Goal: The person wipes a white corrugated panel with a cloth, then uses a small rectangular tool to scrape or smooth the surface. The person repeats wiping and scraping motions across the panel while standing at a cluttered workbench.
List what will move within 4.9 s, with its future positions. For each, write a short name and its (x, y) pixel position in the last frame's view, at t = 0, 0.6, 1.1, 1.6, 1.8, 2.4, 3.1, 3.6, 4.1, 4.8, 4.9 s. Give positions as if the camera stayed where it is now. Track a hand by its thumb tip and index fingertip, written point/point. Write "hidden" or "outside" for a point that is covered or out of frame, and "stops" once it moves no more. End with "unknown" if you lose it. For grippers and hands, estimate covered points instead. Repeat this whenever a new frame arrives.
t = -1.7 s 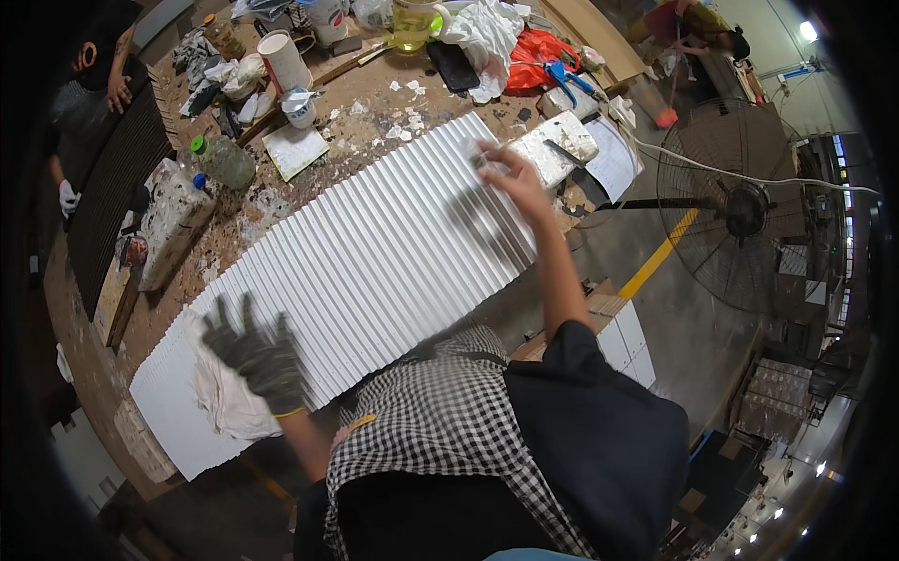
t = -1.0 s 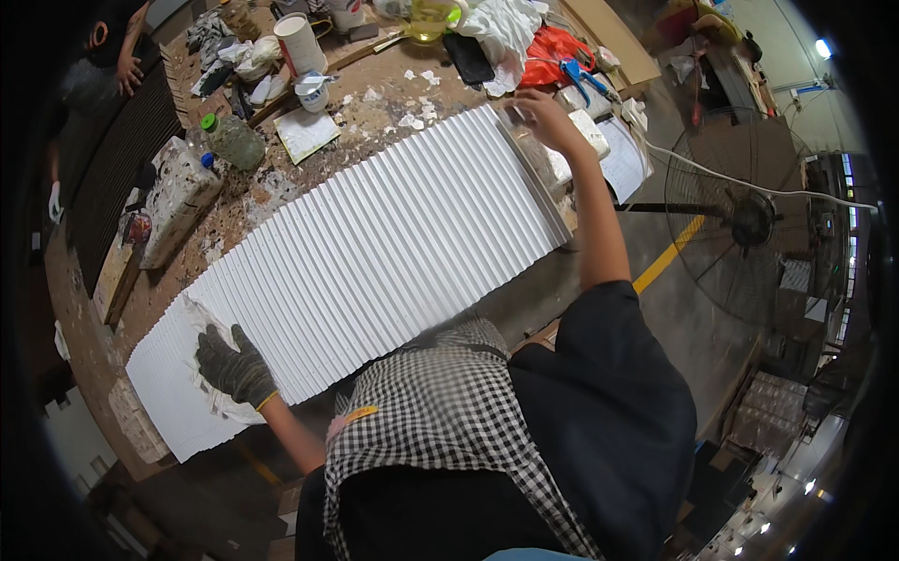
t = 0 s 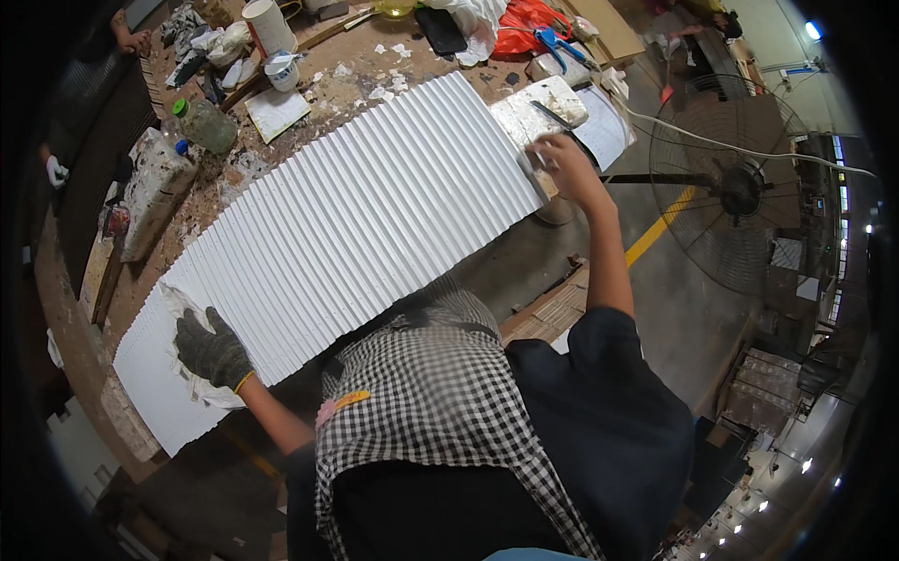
small rectangular sanding block: (535, 160) (562, 208) (559, 209) (560, 218) (530, 204) (445, 67) (503, 182) (445, 91) (510, 213) (482, 155) (515, 205)
right hand: (547, 166)/(529, 146) (575, 209)/(558, 189) (570, 215)/(557, 191) (571, 221)/(554, 200) (545, 215)/(529, 194) (457, 78)/(441, 63) (522, 187)/(501, 173) (467, 97)/(445, 81) (534, 216)/(511, 199) (505, 162)/(480, 143) (536, 211)/(514, 191)

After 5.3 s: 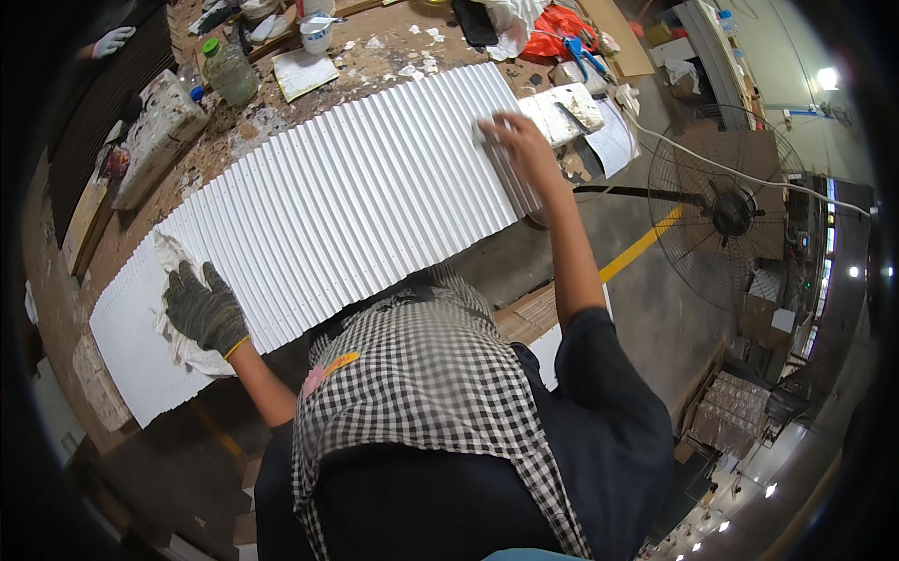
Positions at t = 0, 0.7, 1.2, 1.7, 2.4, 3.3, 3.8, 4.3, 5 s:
small rectangular sanding block: (486, 132) (535, 218) (442, 65) (511, 213) (442, 67) (424, 63) (502, 235) (431, 71) (487, 218)
white wiping cloth: (190, 306) (188, 301) (183, 288) (188, 302) (180, 239) stops
left hand: (205, 264)/(181, 263) (208, 269)/(170, 267) (207, 296)/(177, 297) (197, 302)/(179, 305) (189, 248)/(172, 244) stops
right hand: (506, 140)/(483, 123) (548, 222)/(529, 204) (453, 72)/(437, 59) (535, 217)/(510, 199) (459, 74)/(435, 59) (441, 70)/(419, 56) (523, 235)/(498, 220) (445, 83)/(427, 66) (511, 223)/(490, 203)

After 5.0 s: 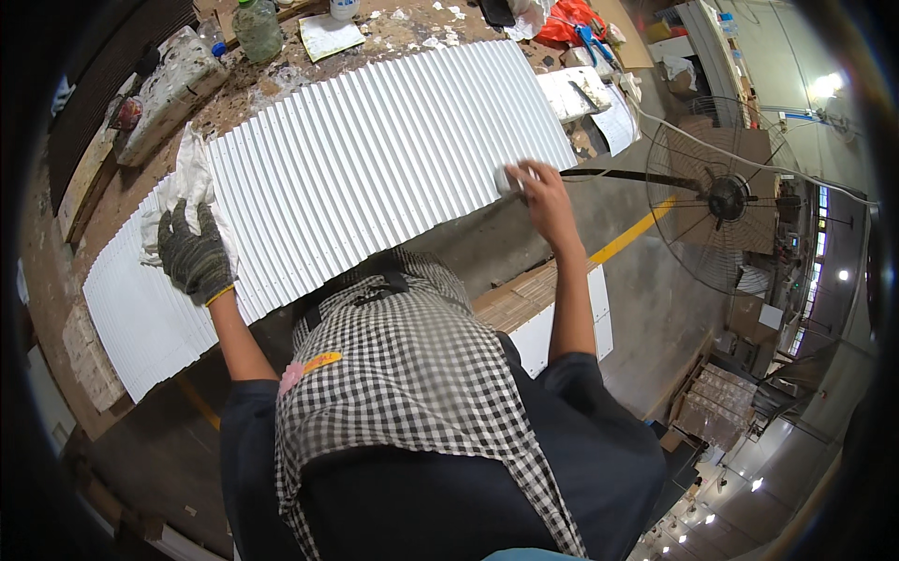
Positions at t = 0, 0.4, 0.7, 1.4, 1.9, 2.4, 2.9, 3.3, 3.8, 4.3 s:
small rectangular sanding block: (506, 180) (455, 57) (513, 186) (447, 58) (520, 219) (448, 65) (492, 157) (443, 101) (435, 48) (429, 71)
right hand: (528, 186)/(510, 165) (465, 74)/(452, 56) (528, 200)/(514, 172) (452, 69)/(445, 49) (528, 233)/(518, 206) (470, 78)/(443, 55) (517, 168)/(490, 143) (469, 113)/(437, 89) (457, 56)/(427, 41) (451, 80)/(427, 59)

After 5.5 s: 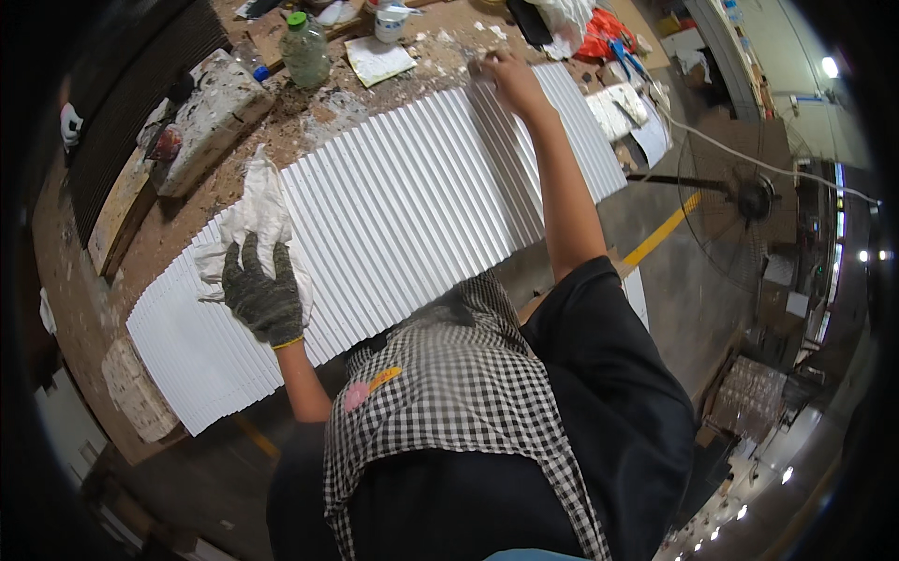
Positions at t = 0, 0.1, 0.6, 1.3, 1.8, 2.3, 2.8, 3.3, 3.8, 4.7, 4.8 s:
small rectangular sanding block: (479, 69) (476, 69) (561, 262) (547, 217) (542, 168) (573, 219) (588, 179) (556, 114) (586, 126) (530, 73) (523, 80)
right hand: (491, 77)/(470, 63) (491, 84)/(467, 67) (573, 271)/(563, 244) (566, 241)/(557, 209) (558, 185)/(545, 157) (582, 242)/(576, 210) (597, 199)/(593, 172) (564, 133)/(557, 105) (578, 136)/(582, 112) (539, 86)/(532, 61) (533, 95)/(526, 70)

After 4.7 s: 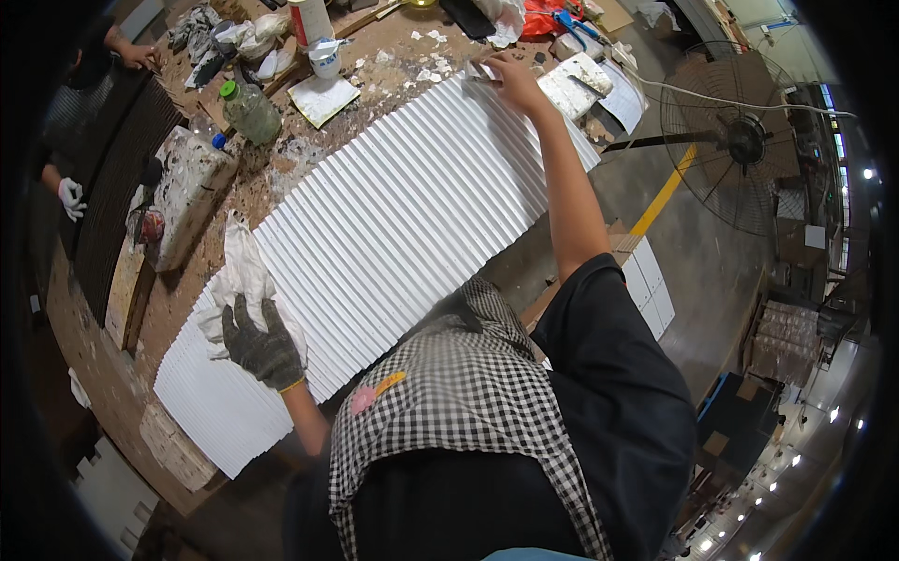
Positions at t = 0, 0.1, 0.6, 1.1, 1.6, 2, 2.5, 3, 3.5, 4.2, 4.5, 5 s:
small rectangular sanding block: (479, 72) (472, 80) (571, 231) (433, 80) (531, 193) (450, 154) (391, 123) (491, 254) (367, 92) (463, 209) (410, 142) (502, 240)
right hand: (491, 82)/(477, 59) (486, 93)/(473, 70) (584, 236)/(567, 210) (449, 85)/(425, 76) (551, 201)/(527, 178) (469, 163)/(443, 146) (418, 128)/(384, 118) (523, 262)/(489, 245) (390, 102)/(359, 92) (499, 208)/(456, 199) (447, 142)/(407, 125) (536, 254)/(510, 230)

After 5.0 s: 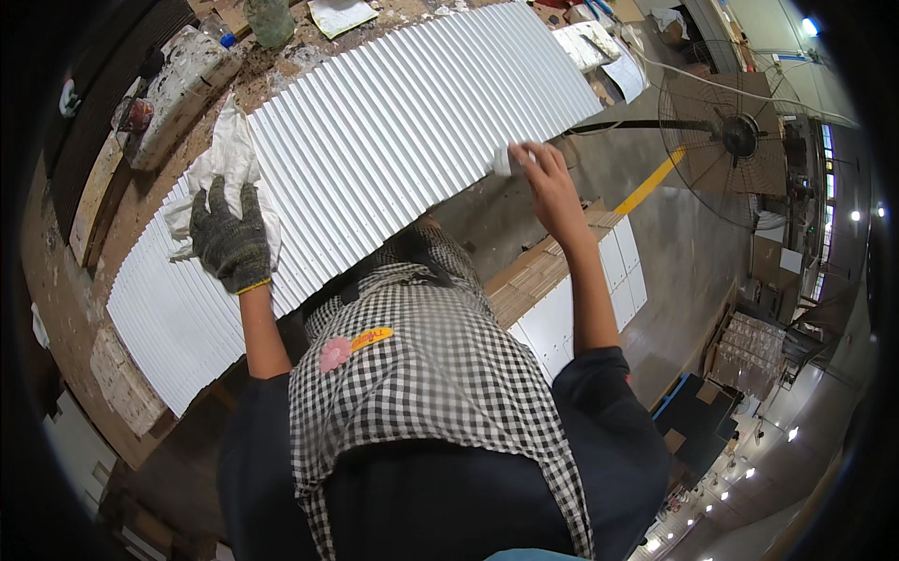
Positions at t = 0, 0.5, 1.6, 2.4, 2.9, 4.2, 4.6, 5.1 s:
small rectangular sanding block: (503, 160) (496, 166) (477, 163) (429, 102) (393, 77) (382, 83) (350, 27) (469, 200)
right hand: (536, 180)/(514, 149) (527, 181)/(513, 154) (495, 177)/(485, 156) (446, 111)/(425, 102) (416, 87)/(388, 82) (408, 72)/(372, 77) (382, 33)/(345, 30) (496, 193)/(457, 195)

